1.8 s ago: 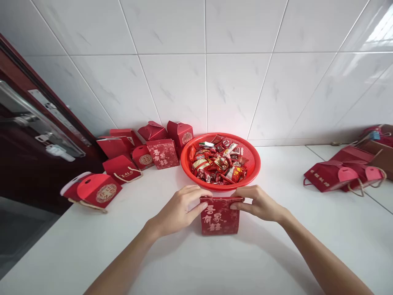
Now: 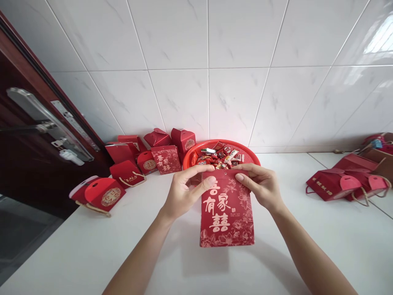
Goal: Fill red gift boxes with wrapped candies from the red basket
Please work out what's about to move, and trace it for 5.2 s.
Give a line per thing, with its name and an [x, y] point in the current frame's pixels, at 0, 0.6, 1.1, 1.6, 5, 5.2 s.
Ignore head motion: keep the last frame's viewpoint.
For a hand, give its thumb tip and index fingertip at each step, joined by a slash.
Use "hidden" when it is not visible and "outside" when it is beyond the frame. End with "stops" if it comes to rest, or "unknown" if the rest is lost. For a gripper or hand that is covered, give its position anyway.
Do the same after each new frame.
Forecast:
red floral gift bag with gold characters: [227, 209] [229, 210] [236, 223] [243, 222] [323, 184] [323, 184]
red gift box with rope handles and white interior: [101, 195] [101, 195] [101, 195] [101, 195] hidden [169, 211]
left hand: [216, 178]/[214, 170] [220, 181]/[219, 183] [226, 187]/[224, 188] [231, 191]/[230, 191] unknown
right hand: [236, 174]/[230, 171] [239, 183]/[240, 190] [243, 190]/[254, 200] [249, 196]/[256, 206] [234, 227]/[227, 229] [235, 223]/[229, 223]

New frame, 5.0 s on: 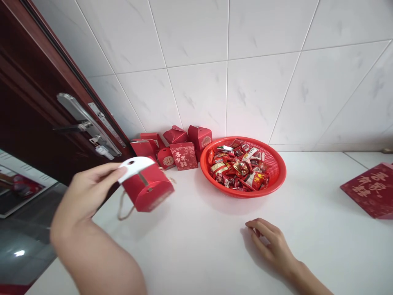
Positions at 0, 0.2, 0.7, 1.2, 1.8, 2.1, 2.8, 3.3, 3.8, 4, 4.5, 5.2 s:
red gift box with rope handles and white interior: hidden [192, 209] [254, 240] [248, 242] [248, 246] [249, 245] [241, 242] [238, 242] [241, 231] stops
right hand: [254, 229]/[248, 230] [255, 225]/[250, 225] [269, 226]/[262, 211] [258, 247]/[248, 217] [260, 252]/[256, 230] [271, 243]/[269, 236] [269, 239]/[255, 224] [265, 234]/[251, 217] [261, 219]/[252, 207] [266, 215]/[258, 207] [257, 172]/[253, 172] [240, 176]/[241, 169]

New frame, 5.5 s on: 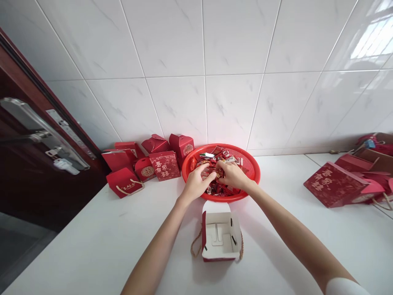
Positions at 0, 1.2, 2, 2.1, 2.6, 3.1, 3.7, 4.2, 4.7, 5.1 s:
bunch of red and white wrapped candies: [213, 172] [211, 173] [207, 170] [205, 170] [203, 170] [203, 170] [202, 164] stops
left hand: [216, 173]/[213, 165] [211, 168]/[212, 168] [209, 171]/[208, 166] [207, 169]/[206, 165] [206, 168]/[205, 166] [206, 168]/[205, 165] [206, 166]/[202, 162] [202, 164]/[199, 162] [201, 161]/[199, 164] [200, 161]/[198, 165]
right hand: [220, 178]/[216, 170] [218, 177]/[220, 185] [226, 177]/[235, 183] [235, 173]/[241, 179] [211, 186]/[208, 187] [205, 179]/[205, 174] [204, 169]/[207, 163] [203, 169]/[208, 169] [202, 174]/[206, 173] [203, 175]/[204, 175]

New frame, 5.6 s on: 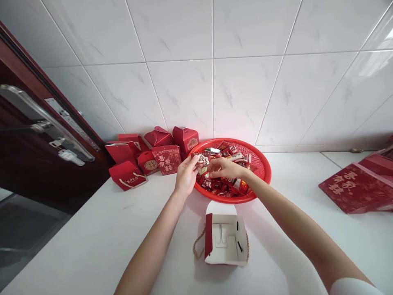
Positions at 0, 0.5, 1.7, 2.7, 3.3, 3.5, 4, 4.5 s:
right hand: [209, 177]/[207, 175] [210, 193]/[204, 192] [212, 164]/[211, 153] [219, 181]/[204, 169] [214, 156]/[213, 161] [216, 149]/[214, 156] [211, 154]/[213, 155] [212, 152]/[212, 157]

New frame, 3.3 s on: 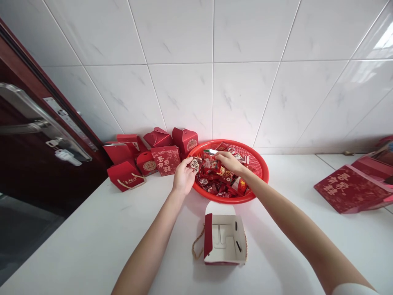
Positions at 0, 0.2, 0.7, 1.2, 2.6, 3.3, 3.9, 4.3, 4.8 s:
gold snack packet with red characters: hidden hidden hidden hidden [221, 156] [215, 177] [227, 186] [227, 186] [234, 138]
left hand: [194, 156]/[194, 159] [199, 157]/[197, 159] [203, 158]/[201, 159] [203, 159]/[201, 160] [194, 155]/[191, 157] stops
right hand: [213, 157]/[212, 162] [215, 150]/[214, 157] [211, 155]/[212, 156] [211, 153]/[212, 158] [228, 156]/[227, 154] [221, 171]/[218, 170] [217, 166]/[227, 172] [220, 185]/[224, 181] [238, 141]/[239, 143]

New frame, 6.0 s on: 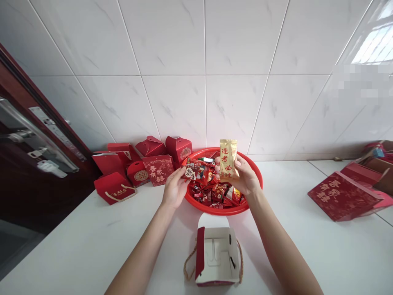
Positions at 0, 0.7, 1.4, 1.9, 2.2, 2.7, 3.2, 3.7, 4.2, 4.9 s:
bunch of red and white wrapped candies: [196, 171] [206, 194] [210, 196] [204, 187] [193, 186] [192, 187] [196, 189] [188, 182] [189, 181] [185, 175]
gold snack packet with red characters: [228, 160] [229, 164] [228, 165] [216, 175] [211, 184] [213, 188] [215, 194] [210, 187] [212, 193] [210, 191]
left hand: [189, 166]/[186, 168] [199, 181]/[197, 189] [207, 184]/[205, 191] [204, 177]/[200, 184] [198, 177]/[198, 179] [196, 175]/[193, 187] [198, 178]/[200, 186] [187, 173]/[188, 182] [190, 175]/[192, 182] [185, 173]/[185, 182]
right hand: [234, 161]/[223, 154] [228, 175]/[222, 162] [224, 173]/[227, 163] [215, 179]/[220, 173] [214, 187]/[214, 181] [211, 191]/[214, 179] [203, 200]/[208, 187] [213, 199]/[212, 196] [206, 210]/[216, 201] [223, 221]/[217, 208]

